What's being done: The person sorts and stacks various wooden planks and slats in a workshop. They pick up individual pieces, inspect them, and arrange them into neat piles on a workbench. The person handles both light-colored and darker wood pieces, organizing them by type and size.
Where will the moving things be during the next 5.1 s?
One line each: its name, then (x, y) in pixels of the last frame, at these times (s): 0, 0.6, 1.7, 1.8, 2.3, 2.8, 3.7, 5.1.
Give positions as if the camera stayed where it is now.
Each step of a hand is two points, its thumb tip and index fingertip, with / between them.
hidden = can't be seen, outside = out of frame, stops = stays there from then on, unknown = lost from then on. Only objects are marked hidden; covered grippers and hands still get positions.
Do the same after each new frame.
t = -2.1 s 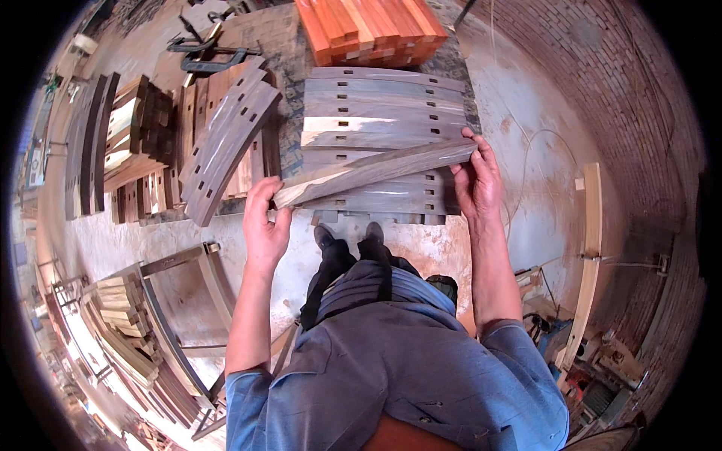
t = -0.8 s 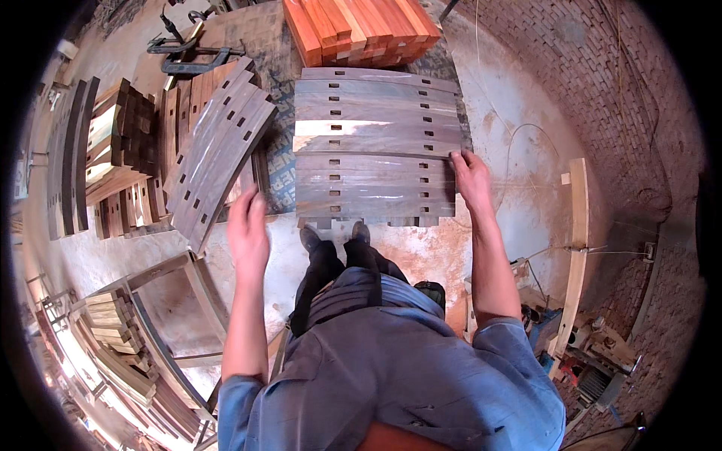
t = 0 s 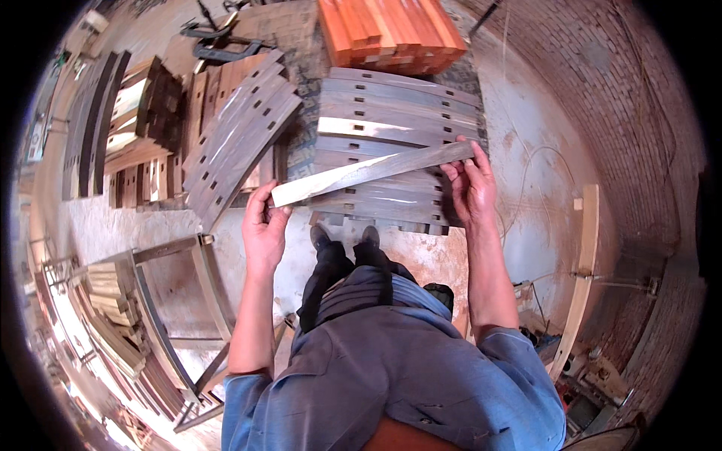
dark slotted wooden slat with pale streak: (249, 157) (249, 157) (249, 157) (249, 157) (249, 157) (249, 157) (242, 177) (255, 159)
gray-brown slotted wooden slat with pale edge: (375, 170) (285, 146) (276, 148) (289, 158) (284, 154) (270, 164) (261, 189) (270, 171)
bunch of gray-brown slotted slats: (233, 138) (233, 138) (233, 138) (233, 138) (233, 138) (233, 138) (224, 158) (241, 140)
left hand: (286, 208)/(274, 183) (242, 211)/(228, 188) (247, 203)/(232, 185) (259, 213)/(243, 194) (259, 207)/(244, 187) (242, 223)/(216, 202) (232, 228)/(199, 217) (229, 126)/(219, 126)
right hand: (467, 160)/(469, 138) (334, 91)/(333, 79) (291, 175)/(289, 174) (285, 173)/(284, 179) (280, 166)/(285, 181) (264, 203)/(260, 178) (233, 110)/(239, 81) (278, 159)/(282, 181)

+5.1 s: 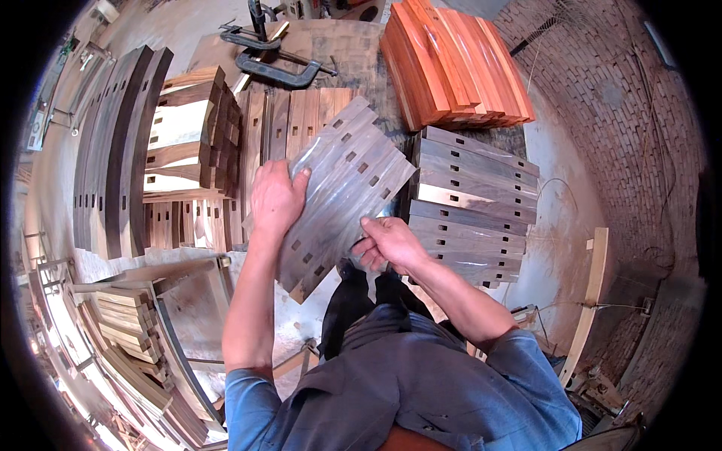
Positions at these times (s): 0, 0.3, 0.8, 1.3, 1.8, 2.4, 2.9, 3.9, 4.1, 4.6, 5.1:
dark slotted wooden slat with pale streak: (338, 216) (340, 209) (339, 199) stops
gray-brown slotted wooden slat with pale edge: (354, 230) (355, 220) (355, 210) (354, 210) (355, 207) (349, 207) (352, 202) (350, 208) stops
bunch of gray-brown slotted slats: (328, 196) (326, 191) (325, 183) (319, 186) (321, 185) (319, 183) stops
dark slotted wooden slat with cream end: (477, 203) (477, 203) (477, 203) (477, 203) (477, 203) (477, 203) (477, 203) (477, 203) (476, 200) (480, 213) (460, 226)
left hand: (304, 172)/(287, 168) (296, 167)/(282, 166) (295, 157)/(279, 155) (298, 156)/(280, 158) (299, 156)/(284, 156) (301, 156)/(278, 149) (338, 181)/(295, 154) (407, 215)/(396, 191) (409, 198)/(398, 184) (413, 209)/(405, 201) (369, 248)/(358, 225)
right hand: (364, 218)/(362, 238) (363, 207)/(362, 229) (361, 195)/(361, 217) (358, 200)/(361, 220) (362, 194)/(365, 214) (356, 193)/(359, 211) (360, 195)/(358, 213) (542, 223)/(540, 217) (529, 216)/(524, 213) (533, 218)/(529, 211) (530, 208)/(526, 196)

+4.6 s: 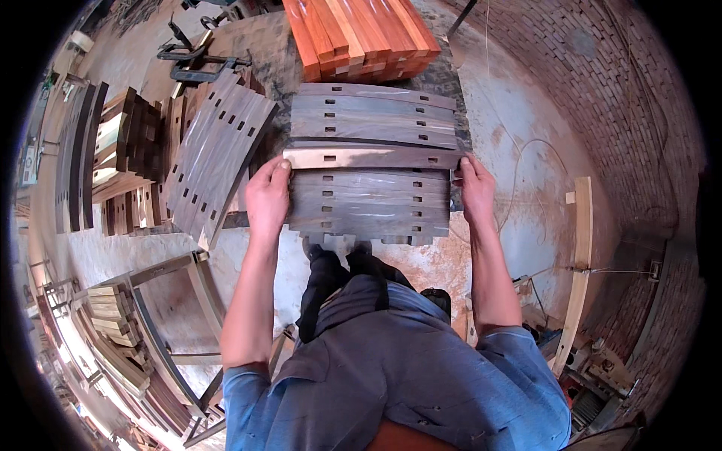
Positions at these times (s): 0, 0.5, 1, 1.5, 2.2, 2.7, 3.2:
dark slotted wooden slat with cream end: (373, 158) (325, 169) (294, 205) (232, 177) (76, 147) (85, 141) (88, 153)
left hand: (285, 163)/(286, 158) (233, 202)/(227, 184) (260, 272)/(249, 243) (233, 260)/(202, 234) (85, 201)/(76, 208) (76, 182)/(65, 177) (290, 135)/(285, 130)
right hand: (463, 160)/(460, 155) (439, 143)/(433, 131) (381, 125)/(369, 112) (272, 62)/(270, 64) (392, 88)/(388, 89) (470, 144)/(471, 140) (454, 138)/(451, 142)

